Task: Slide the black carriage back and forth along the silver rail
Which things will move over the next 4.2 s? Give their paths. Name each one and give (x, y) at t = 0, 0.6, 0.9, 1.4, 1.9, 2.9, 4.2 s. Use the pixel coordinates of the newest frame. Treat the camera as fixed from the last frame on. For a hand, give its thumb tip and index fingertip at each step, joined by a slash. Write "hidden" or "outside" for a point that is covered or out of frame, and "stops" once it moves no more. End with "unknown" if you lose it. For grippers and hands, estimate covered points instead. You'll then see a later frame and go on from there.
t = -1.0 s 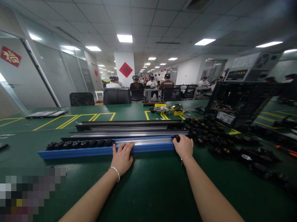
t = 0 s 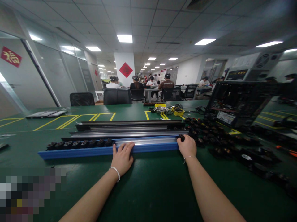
black wheeled carriage: (182, 138) (185, 137) (186, 137) (189, 138) (190, 138) (197, 141) hidden
right hand: (180, 138)/(181, 137) (183, 138)/(184, 136) (184, 138)/(185, 137) (186, 138)/(187, 137) (188, 138)/(189, 136) (194, 141)/(196, 140) (176, 140)/(174, 137)

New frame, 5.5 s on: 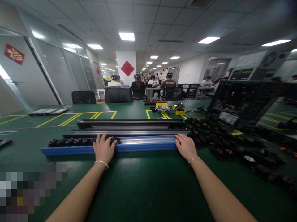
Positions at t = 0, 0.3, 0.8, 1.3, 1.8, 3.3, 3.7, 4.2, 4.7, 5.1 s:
black wheeled carriage: (114, 141) (115, 141) (117, 140) (118, 140) (119, 140) (121, 140) (123, 140) (123, 140) (125, 140) (127, 140)
left hand: (115, 141)/(112, 138) (116, 141)/(114, 138) (118, 141)/(116, 138) (120, 141)/(117, 138) (119, 141)/(116, 138) (121, 142)/(120, 141) (122, 142)/(120, 140) (122, 142)/(120, 140) (122, 143)/(122, 141) (124, 143)/(123, 142)

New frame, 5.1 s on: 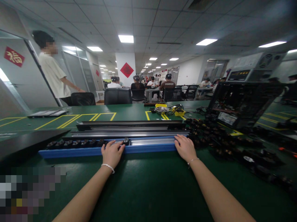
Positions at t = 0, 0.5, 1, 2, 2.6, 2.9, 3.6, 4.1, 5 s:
black wheeled carriage: (126, 141) (127, 142) (129, 142) (131, 141) (133, 141) (134, 141) (135, 141) (137, 141) (139, 141)
left hand: (123, 145)/(123, 143) (124, 146)/(124, 144) (126, 146)/(126, 143) (127, 148)/(128, 144) (128, 149)/(130, 145) stops
right hand: (176, 141)/(174, 137) (176, 141)/(174, 137) (176, 141)/(174, 137) (164, 144)/(162, 139) (140, 153)/(135, 144) (140, 153)/(136, 145) (142, 152)/(137, 144) (143, 152)/(138, 144) (145, 152)/(141, 144)

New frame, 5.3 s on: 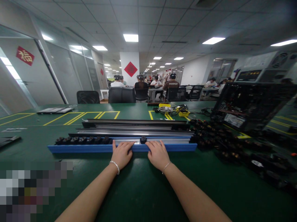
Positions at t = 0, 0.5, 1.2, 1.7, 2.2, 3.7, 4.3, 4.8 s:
black wheeled carriage: (143, 140) (144, 140) (145, 140) (147, 140) (147, 140) (155, 140) (157, 140) (158, 140)
right hand: (150, 151)/(145, 144) (150, 151)/(146, 144) (151, 150)/(147, 144) (153, 150)/(148, 144) (153, 150)/(149, 145) (159, 146)/(158, 146) (161, 146)/(160, 146) (163, 145)/(162, 145)

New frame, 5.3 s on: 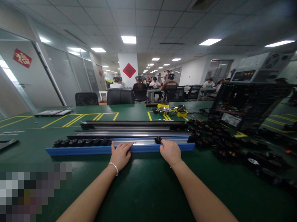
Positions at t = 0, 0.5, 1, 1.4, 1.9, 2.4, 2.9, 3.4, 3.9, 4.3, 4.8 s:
black wheeled carriage: (158, 140) (160, 140) (161, 140) (163, 140) (165, 141) (167, 141) (168, 140) (169, 140) (171, 140) (172, 140) (173, 140)
right hand: (164, 145)/(162, 145) (165, 144)/(164, 146) (162, 142)/(165, 142) (162, 141)/(163, 139) (164, 141)/(165, 141) (167, 141)/(168, 141) (167, 141)/(169, 142) (169, 141)/(170, 142) (170, 140)/(171, 142) stops

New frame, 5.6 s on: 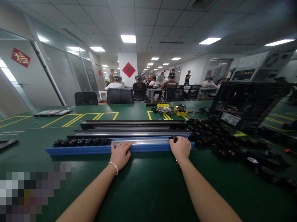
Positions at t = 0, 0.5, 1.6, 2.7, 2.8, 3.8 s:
black wheeled carriage: (174, 139) (176, 139) (179, 139) (183, 138) (184, 138) (188, 138)
right hand: (173, 139)/(176, 141) (174, 139)/(177, 141) (178, 139)/(179, 140) (182, 139)/(184, 139) (182, 139)/(184, 139) (187, 139)/(188, 138)

